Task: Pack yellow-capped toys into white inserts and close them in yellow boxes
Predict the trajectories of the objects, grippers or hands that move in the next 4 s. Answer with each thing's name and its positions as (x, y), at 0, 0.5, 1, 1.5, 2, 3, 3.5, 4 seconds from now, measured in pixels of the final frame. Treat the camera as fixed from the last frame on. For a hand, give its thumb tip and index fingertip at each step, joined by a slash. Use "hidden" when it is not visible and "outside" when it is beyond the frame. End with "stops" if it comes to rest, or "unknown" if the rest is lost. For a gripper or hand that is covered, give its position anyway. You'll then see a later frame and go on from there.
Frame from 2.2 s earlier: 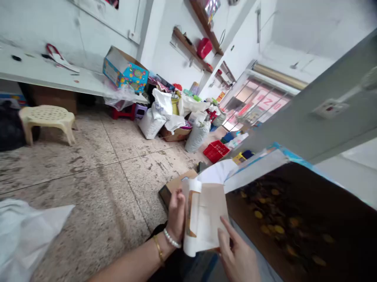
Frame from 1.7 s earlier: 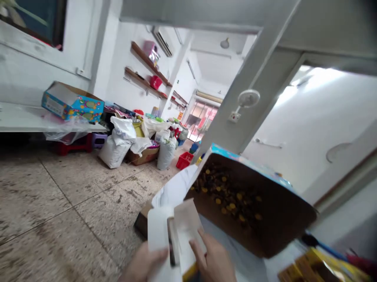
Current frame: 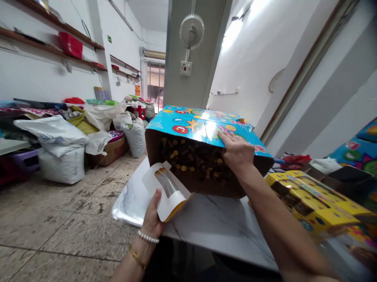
white and yellow window box: (166, 190) (167, 189) (154, 206) (132, 269) outside hidden hidden outside
yellow-capped toy: hidden (235, 202) (236, 209) (237, 214) (230, 222) hidden hidden outside
yellow-capped toy: hidden hidden (190, 206) (190, 206) (190, 206) (175, 243) (164, 264) (160, 270)
yellow-capped toy: hidden hidden (217, 196) (217, 196) (217, 196) (217, 196) (217, 196) (190, 218)
left hand: (162, 187)/(167, 184) (162, 190)/(165, 184) (150, 211)/(145, 197) (103, 279)/(110, 279) outside unknown
right hand: (228, 143)/(220, 130) (215, 150)/(223, 133) (229, 210)/(231, 203) (240, 223)/(237, 203) (232, 224)/(222, 212) (175, 249)/(173, 236) (176, 254)/(171, 243) (195, 223)/(187, 216)

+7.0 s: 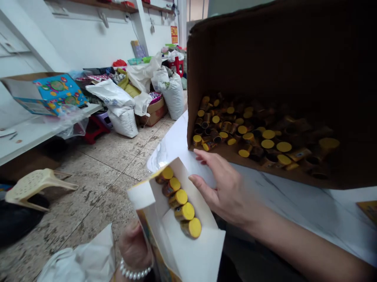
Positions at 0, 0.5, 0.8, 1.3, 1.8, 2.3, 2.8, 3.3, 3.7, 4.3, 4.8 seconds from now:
white and yellow window box: (175, 220) (171, 218) (168, 215) (166, 209) (142, 215) (160, 229) (169, 234) (169, 224) (166, 225) (180, 224) (180, 223)
yellow-capped toy: (189, 235) (187, 236) (183, 216) (179, 210) (158, 208) (169, 216) (183, 225) (182, 222) (181, 220) (195, 226) (193, 225)
yellow-capped toy: (184, 218) (181, 220) (176, 202) (174, 198) (152, 198) (163, 206) (176, 216) (174, 213) (173, 210) (188, 215) (187, 214)
yellow-capped toy: (178, 204) (174, 206) (169, 189) (167, 186) (143, 190) (157, 196) (173, 203) (171, 199) (169, 197) (186, 200) (187, 198)
yellow-capped toy: (173, 191) (170, 192) (165, 177) (164, 175) (139, 180) (153, 185) (168, 190) (167, 188) (165, 187) (179, 190) (178, 190)
yellow-capped toy: (178, 176) (166, 180) (159, 166) (158, 165) (131, 171) (147, 175) (165, 179) (163, 178) (162, 177) (176, 178) (177, 178)
yellow-capped toy: hidden hidden (206, 147) (199, 154) (203, 169) (194, 194) (178, 240) (177, 235) (177, 232) (191, 239) (187, 238)
yellow-capped toy: hidden hidden hidden hidden hidden (214, 147) (216, 147) (178, 218) (168, 216) (186, 220) (187, 216)
yellow-capped toy: hidden hidden hidden hidden hidden hidden hidden hidden (221, 153) (177, 208) (177, 206)
yellow-capped toy: hidden hidden hidden hidden hidden hidden hidden hidden hidden (221, 140) (210, 148)
right hand: (193, 178)/(191, 158) (198, 161)/(195, 161) (216, 140)/(220, 139) (208, 153)/(202, 147) (200, 173)/(197, 165) (167, 248)/(173, 234) (212, 148)/(209, 141) (174, 214)/(172, 199) (220, 154)/(217, 151) (192, 169)/(191, 163) (213, 151)/(212, 145)

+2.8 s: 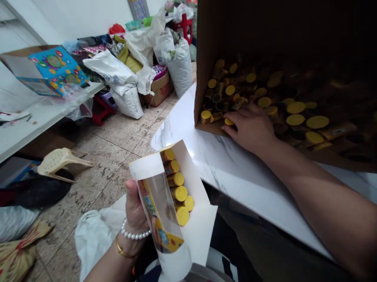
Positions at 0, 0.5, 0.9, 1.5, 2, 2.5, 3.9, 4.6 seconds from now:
white and yellow window box: (173, 210) (172, 201) (170, 201) (184, 201) (184, 200) (179, 208) (170, 198) (174, 202)
yellow-capped toy: (188, 203) (186, 199) (185, 197) (201, 204) (199, 203) (194, 211) (187, 204) (188, 206)
yellow-capped toy: (180, 193) (178, 190) (178, 188) (193, 193) (192, 192) (187, 198) (183, 188) (185, 192)
yellow-capped toy: (176, 180) (174, 177) (173, 176) (190, 179) (189, 178) (185, 182) (176, 176) (179, 180)
yellow-capped toy: (172, 168) (170, 166) (169, 164) (185, 167) (185, 167) hidden (172, 164) (175, 168)
yellow-capped toy: (168, 156) (166, 155) (165, 154) (181, 155) (182, 155) hidden (166, 152) (171, 156)
yellow-capped toy: (182, 215) (182, 211) (181, 208) (196, 215) (191, 214) (187, 222) (179, 215) (183, 218)
yellow-capped toy: (230, 121) (181, 197) (169, 194) (191, 200) (192, 195) (179, 204) (168, 196) (170, 198)
yellow-capped toy: hidden hidden (235, 129) (182, 185) (182, 184) (176, 189) (165, 183) (171, 186)
yellow-capped toy: hidden hidden hidden (240, 110) (223, 121) (185, 160) (159, 165) (162, 169)
yellow-capped toy: hidden hidden hidden hidden hidden hidden (237, 127) (217, 140)
left hand: (132, 180)/(163, 167) (136, 179)/(163, 170) (133, 176)/(163, 164) (150, 178)/(175, 171) (152, 168)/(183, 169) (147, 176)/(176, 174) (136, 175)/(173, 161) (141, 177)/(172, 174)
right hand: (224, 124)/(221, 116) (178, 191)/(177, 176) (233, 131)/(230, 127) (200, 146)/(199, 140) (225, 126)/(224, 119) (197, 162)/(185, 154) (236, 132)/(225, 122) (213, 146)/(206, 131)

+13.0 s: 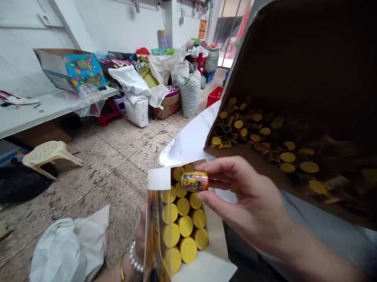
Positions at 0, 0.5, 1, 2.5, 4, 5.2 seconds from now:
white and yellow window box: hidden hidden (199, 185) (202, 174) (206, 169) (213, 171)
yellow-capped toy: hidden hidden (295, 181) (226, 178) (230, 176) (236, 179)
yellow-capped toy: hidden hidden hidden (224, 145) (221, 165) (228, 166)
right hand: (202, 190)/(202, 170) (246, 159)/(237, 146) (291, 181)/(290, 171) (226, 148)/(223, 142) (225, 137)/(220, 130) (222, 136)/(221, 134)

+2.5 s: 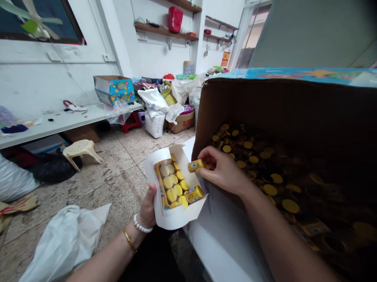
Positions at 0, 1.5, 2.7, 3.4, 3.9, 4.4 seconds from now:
white and yellow window box: (175, 186) (179, 182) (182, 186) (181, 186) (181, 193) (180, 190)
yellow-capped toy: (194, 194) (198, 193) (201, 197) (201, 197) (201, 202) (201, 200)
yellow-capped toy: (197, 165) (194, 182) (197, 184) (197, 185) (196, 190) (194, 189)
yellow-capped toy: hidden hidden hidden (206, 157) (185, 157) (190, 156)
left hand: (152, 182)/(171, 171) (159, 179)/(175, 174) (161, 180)/(181, 175) (161, 180)/(180, 174) (159, 186)/(180, 176) (160, 180)/(175, 176)
right hand: (198, 168)/(197, 162) (207, 159)/(205, 152) (200, 157)/(201, 156) (205, 153)/(202, 152) (194, 159)/(191, 163) (188, 165)/(187, 161)

